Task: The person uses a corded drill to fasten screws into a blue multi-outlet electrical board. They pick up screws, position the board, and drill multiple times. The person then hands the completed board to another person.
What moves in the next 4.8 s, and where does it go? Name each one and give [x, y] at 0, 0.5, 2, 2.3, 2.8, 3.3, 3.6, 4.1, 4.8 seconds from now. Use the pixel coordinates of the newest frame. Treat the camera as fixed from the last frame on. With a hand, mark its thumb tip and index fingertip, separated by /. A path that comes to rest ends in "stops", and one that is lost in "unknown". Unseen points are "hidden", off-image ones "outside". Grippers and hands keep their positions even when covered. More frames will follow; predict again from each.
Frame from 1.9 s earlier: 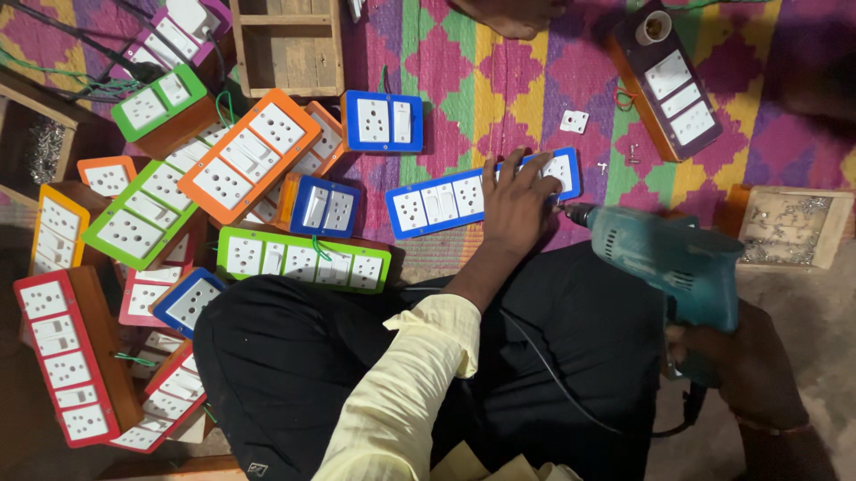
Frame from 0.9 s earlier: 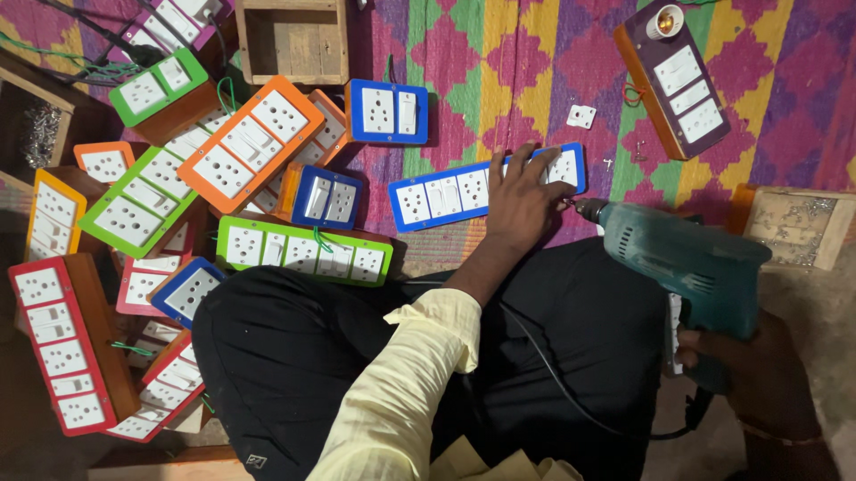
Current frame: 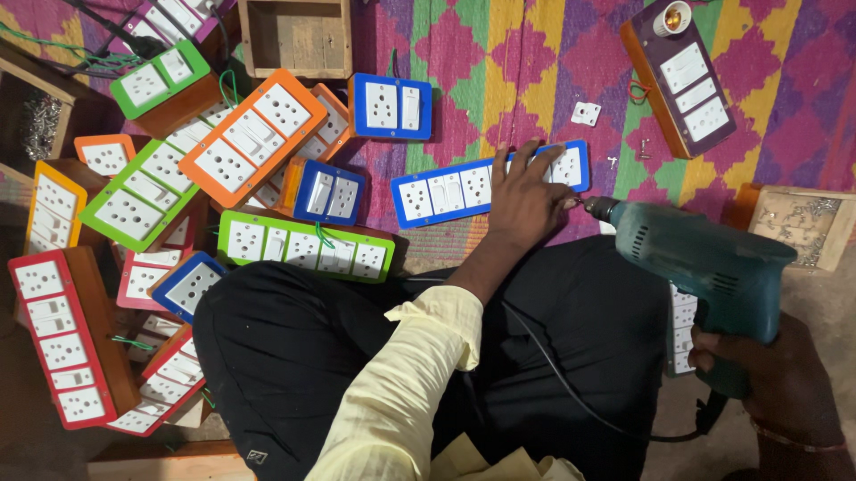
teal corded drill: [705, 269] [703, 267] [701, 263] [704, 261] [704, 259] [708, 258] [703, 255] [697, 246] [692, 240]
left hand: [571, 206]/[570, 198] [567, 205]/[569, 197] [566, 199]/[566, 198] [566, 199]/[566, 198] [565, 200]/[570, 198] [562, 204]/[575, 182] [560, 196]/[568, 164] [561, 193]/[569, 165] [564, 195]/[570, 174]
right hand: [704, 331]/[707, 321] [702, 333]/[704, 330] [701, 330]/[706, 319] [705, 327]/[709, 325] [706, 315]/[708, 317] [703, 309]/[708, 301] [703, 307]/[705, 302] [700, 300]/[702, 294] [696, 293]/[698, 295]

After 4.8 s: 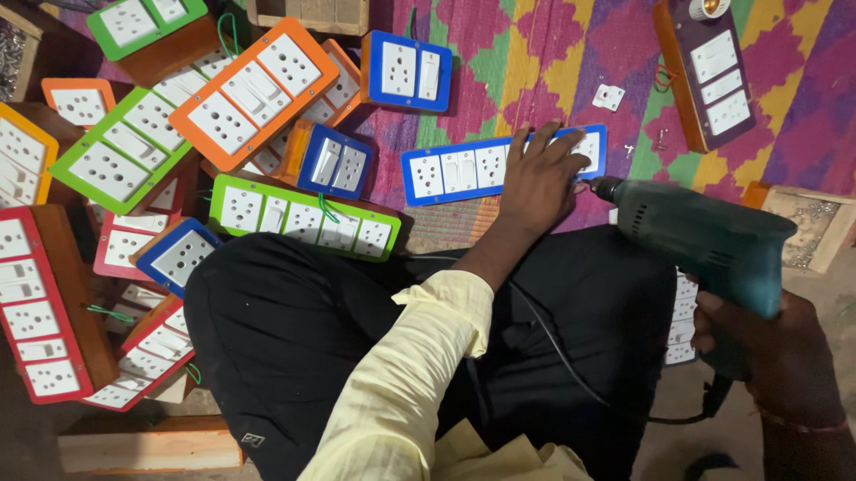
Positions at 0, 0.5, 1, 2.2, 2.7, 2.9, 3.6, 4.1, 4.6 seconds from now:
teal corded drill: [705, 244] [714, 233] [702, 218] [696, 225] [683, 239] [695, 241] [699, 237] [699, 232] [722, 235]
long blue multi-outlet board: [504, 166] [508, 162] [498, 162] [505, 153] [506, 152] [507, 152] [506, 153] [499, 152] [498, 142]
left hand: [574, 188]/[584, 167] [533, 171]/[544, 122] [516, 162]/[529, 122] [521, 159]/[533, 113] [520, 158]/[533, 111] [521, 157]/[534, 109] [524, 163]/[533, 111] [537, 173]/[540, 113] [565, 167]/[575, 147]
right hand: [704, 297]/[704, 299] [716, 285]/[718, 298] [709, 273]/[701, 264] [694, 285]/[697, 290] [674, 299]/[678, 301] [685, 301]/[687, 308] [688, 293]/[689, 295] [690, 289]/[689, 284] [706, 296]/[702, 282]

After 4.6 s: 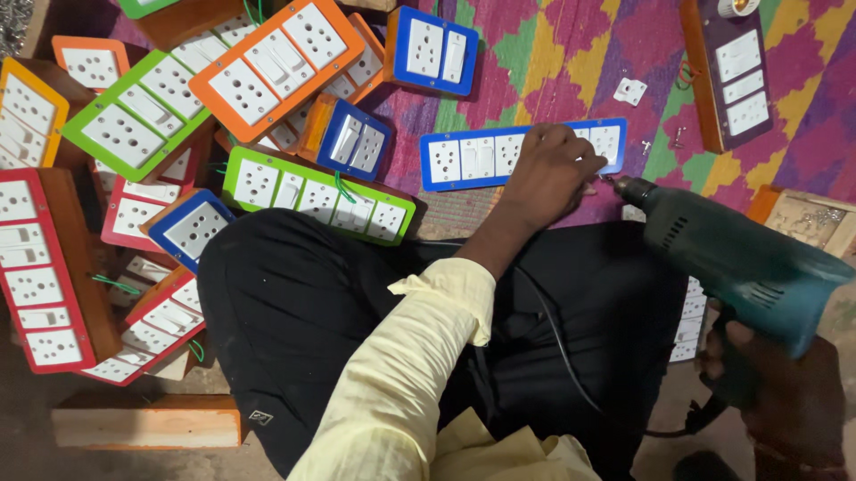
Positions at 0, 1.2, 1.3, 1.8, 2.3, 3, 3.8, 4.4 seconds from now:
teal corded drill: [744, 265] [733, 268] [732, 267] [716, 261] [725, 262] [715, 247] [714, 241] [717, 235]
left hand: [588, 185]/[601, 166] [586, 184]/[585, 182] [585, 183]/[584, 183] [591, 192]/[595, 189] [584, 184]/[595, 167] stops
right hand: [726, 323]/[719, 309] [717, 328]/[718, 319] [717, 330]/[721, 333] [708, 327]/[708, 334] [712, 321]/[713, 324] [705, 303]/[707, 313] [697, 309]/[699, 313] [696, 316]/[700, 317]

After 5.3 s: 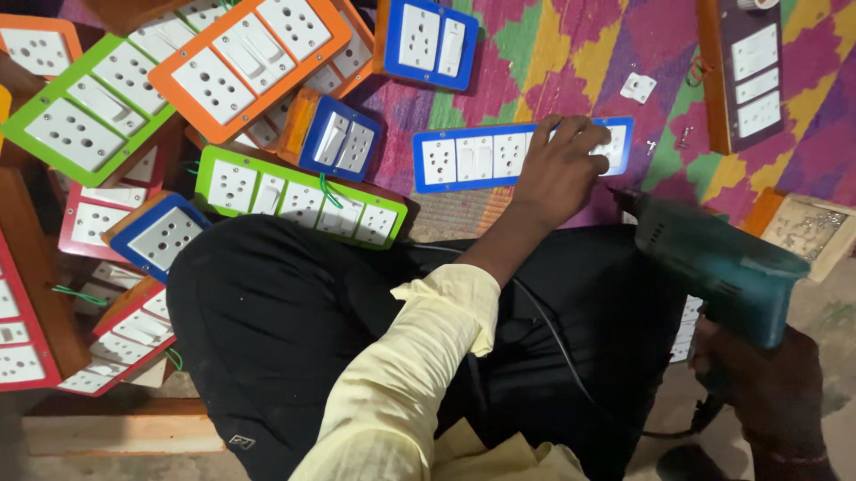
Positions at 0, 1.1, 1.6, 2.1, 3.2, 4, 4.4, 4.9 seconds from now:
teal corded drill: [720, 265] [702, 263] [716, 245] [728, 268] [722, 257] [743, 227] [743, 222] [763, 234]
long blue multi-outlet board: [523, 154] [544, 192] [544, 192] [544, 192] [549, 155] [551, 156] [549, 158] [544, 155]
left hand: [591, 172]/[598, 171] outside unknown
right hand: [706, 324]/[705, 326] [683, 308]/[682, 295] [691, 289]/[703, 267] [701, 309]/[709, 288] [705, 310]/[698, 298] [734, 274]/[737, 288] [734, 266]/[736, 280] [764, 281]/[750, 273]

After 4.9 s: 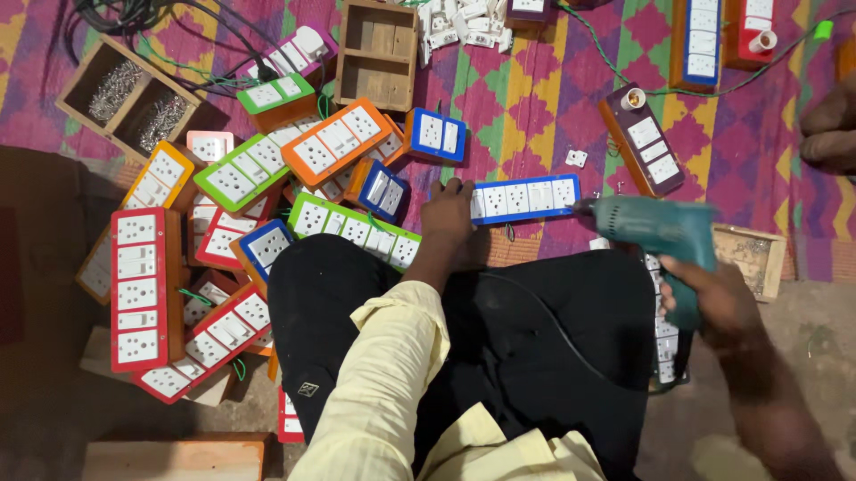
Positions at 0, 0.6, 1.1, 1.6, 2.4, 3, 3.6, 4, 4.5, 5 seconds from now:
teal corded drill: [659, 232] [667, 308] [666, 313] [665, 310] [663, 311] [665, 305] stops
long blue multi-outlet board: [511, 200] [517, 198] [510, 188] [517, 176] [517, 171] [517, 171] [511, 175] [521, 169] [504, 180] [504, 180]
left hand: [470, 225]/[470, 185] [468, 231]/[473, 175] [459, 215]/[467, 166] [505, 211]/[505, 154] [573, 199]/[579, 145] [579, 194]/[582, 146] [593, 193]/[580, 148] [586, 200]/[591, 154] [554, 219]/[558, 208] [555, 216]/[558, 209]
right hand: [667, 263]/[662, 263] [682, 352]/[646, 332] [684, 357]/[645, 336] [684, 356]/[645, 335] [681, 352]/[640, 331] stops

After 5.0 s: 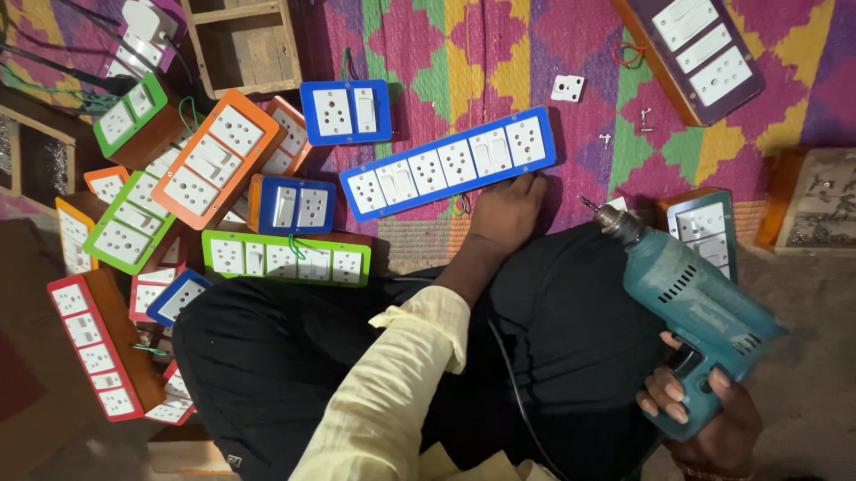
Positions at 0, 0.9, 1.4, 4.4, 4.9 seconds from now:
teal corded drill: [697, 305] [723, 303] [698, 319] [704, 275] [691, 279]
left hand: [536, 197]/[540, 186] [434, 432]/[431, 436] [433, 442]/[421, 444] unknown
right hand: [724, 375]/[668, 337] [735, 357]/[684, 329] [698, 366]/[666, 341] [659, 276]/[635, 255] [675, 313]/[648, 287]

